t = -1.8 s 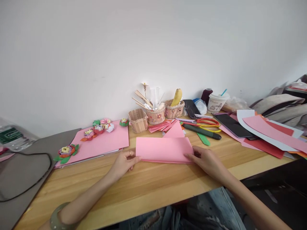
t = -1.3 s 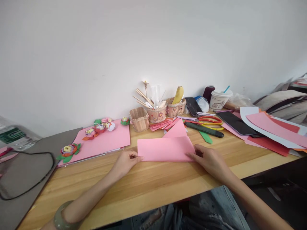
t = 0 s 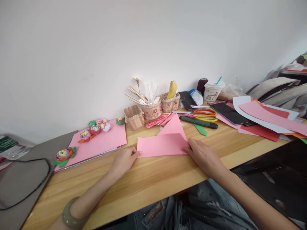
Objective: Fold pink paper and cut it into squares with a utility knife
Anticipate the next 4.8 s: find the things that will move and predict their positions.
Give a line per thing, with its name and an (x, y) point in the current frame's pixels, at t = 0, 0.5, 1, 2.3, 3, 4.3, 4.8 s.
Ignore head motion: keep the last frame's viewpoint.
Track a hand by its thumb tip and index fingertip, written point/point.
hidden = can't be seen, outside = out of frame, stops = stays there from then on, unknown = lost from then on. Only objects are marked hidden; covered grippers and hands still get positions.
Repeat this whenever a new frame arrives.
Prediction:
pink paper sheet: (166, 141) (166, 141) (169, 140) (168, 141) (171, 140) stops
dark green utility knife: (200, 123) (200, 123) (200, 123) (200, 123) (199, 121) (212, 146) (215, 154)
left hand: (139, 151)/(137, 158) (138, 152)/(134, 158) (148, 156)/(165, 154) (121, 159)/(140, 157) (174, 157)/(180, 143) (179, 161)/(182, 135) (178, 156)/(187, 147)
right hand: (183, 149)/(185, 145) (184, 148)/(187, 145) (183, 147)/(183, 138) (196, 169)/(190, 155) (195, 124)/(196, 117) (219, 148)/(207, 139) (226, 157)/(210, 147)

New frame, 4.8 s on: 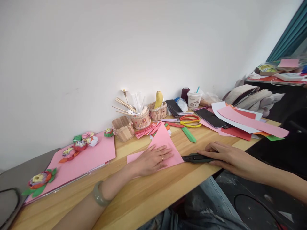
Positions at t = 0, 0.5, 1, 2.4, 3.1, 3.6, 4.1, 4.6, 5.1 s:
pink paper sheet: (162, 148) (162, 149) (162, 148) (162, 148) (163, 154) (163, 156) (163, 154) (164, 150) (165, 149)
dark green utility knife: (201, 158) (201, 160) (200, 161) (189, 171) (205, 154) (202, 151) (197, 158) (196, 159) (195, 160)
left hand: (168, 165)/(175, 154) (169, 167)/(175, 154) (169, 166)/(175, 154) (169, 167)/(175, 154) (171, 148)/(168, 138) (170, 142)/(169, 139) (168, 140)/(167, 137) (168, 178)/(170, 152) (168, 175)/(170, 153)
right hand: (210, 160)/(196, 152) (212, 161)/(197, 154) (211, 165)/(196, 156) (203, 174)/(186, 163) (219, 161)/(207, 150) (214, 157)/(202, 146) (208, 162)/(195, 153) (204, 162)/(191, 154) (206, 164)/(191, 155)

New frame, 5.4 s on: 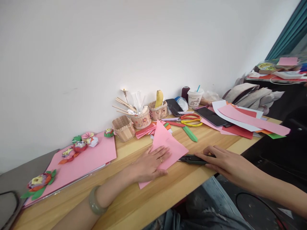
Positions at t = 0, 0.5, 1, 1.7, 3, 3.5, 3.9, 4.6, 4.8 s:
pink paper sheet: (166, 148) (166, 148) (166, 149) (162, 148) hidden (170, 149) (170, 149) (167, 163) (167, 163)
pink paper offcut strip: hidden hidden hidden hidden hidden hidden hidden (165, 175) (159, 190)
dark green utility knife: (196, 160) (191, 162) (186, 165) (180, 169) hidden (182, 170) (178, 178) (200, 141) (193, 142)
right hand: (207, 163)/(192, 154) (202, 165)/(186, 156) (197, 167)/(182, 160) (190, 169)/(175, 162) unknown

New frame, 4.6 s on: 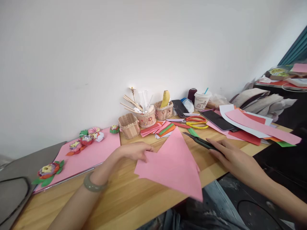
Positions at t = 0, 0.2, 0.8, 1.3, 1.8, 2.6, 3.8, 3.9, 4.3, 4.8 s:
pink paper sheet: (177, 150) (177, 150) (177, 150) (175, 162) (166, 175) (175, 164) (164, 187) (168, 186) (168, 177) (163, 166)
pink paper offcut strip: (169, 174) (163, 188) (187, 142) (221, 117) (222, 121) stops
dark green utility knife: (205, 144) (198, 144) (204, 147) (210, 150) (208, 146) (215, 149) stops
left hand: (146, 163)/(155, 157) (141, 161)/(143, 164) (161, 142)/(165, 137) (183, 186)/(181, 167) (182, 201)/(181, 183) (183, 163)/(173, 172) (133, 183)/(150, 177) (138, 188)/(149, 182) (144, 191)/(144, 200) (143, 164)/(141, 173)
right hand: (211, 149)/(206, 140) (204, 148)/(201, 142) (198, 141)/(191, 134) (216, 121)/(218, 111) (202, 155)/(196, 144) (198, 170)/(186, 160) (206, 189)/(193, 179) (212, 191)/(196, 186) (205, 194)/(198, 180) (186, 155)/(182, 151)

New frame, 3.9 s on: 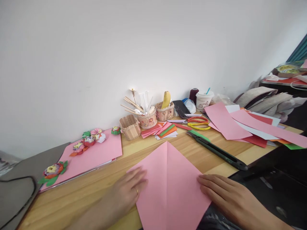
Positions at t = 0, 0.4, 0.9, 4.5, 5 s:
pink paper sheet: (168, 188) (168, 179) (163, 167) hidden hidden
left hand: (138, 189)/(149, 183) (143, 193)/(143, 202) (143, 165)/(142, 175) unknown
right hand: (213, 194)/(197, 189) (205, 197)/(199, 183) (187, 157)/(183, 153) unknown

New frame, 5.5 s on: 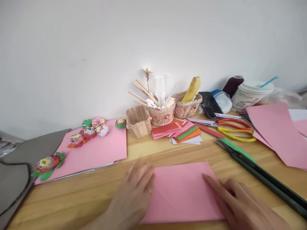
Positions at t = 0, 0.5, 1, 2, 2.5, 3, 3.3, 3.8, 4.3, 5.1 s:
pink paper sheet: (181, 192) (178, 196) (182, 196) (181, 198) (187, 201) (199, 207) (194, 198) (190, 186) (172, 183) (174, 215)
left hand: (148, 185)/(157, 176) (161, 216)/(173, 194) (160, 223)/(171, 187) outside outside/(149, 201) (166, 184)/(172, 172) outside/(189, 214) (180, 228)/outside (162, 178)/(162, 169) (162, 183)/(161, 180)
right hand: (223, 197)/(205, 177) (209, 206)/(194, 183) outside/(210, 217) outside/(226, 217) outside outside outside (182, 165)/(180, 154) (170, 171)/(169, 166) (172, 191)/(176, 187)

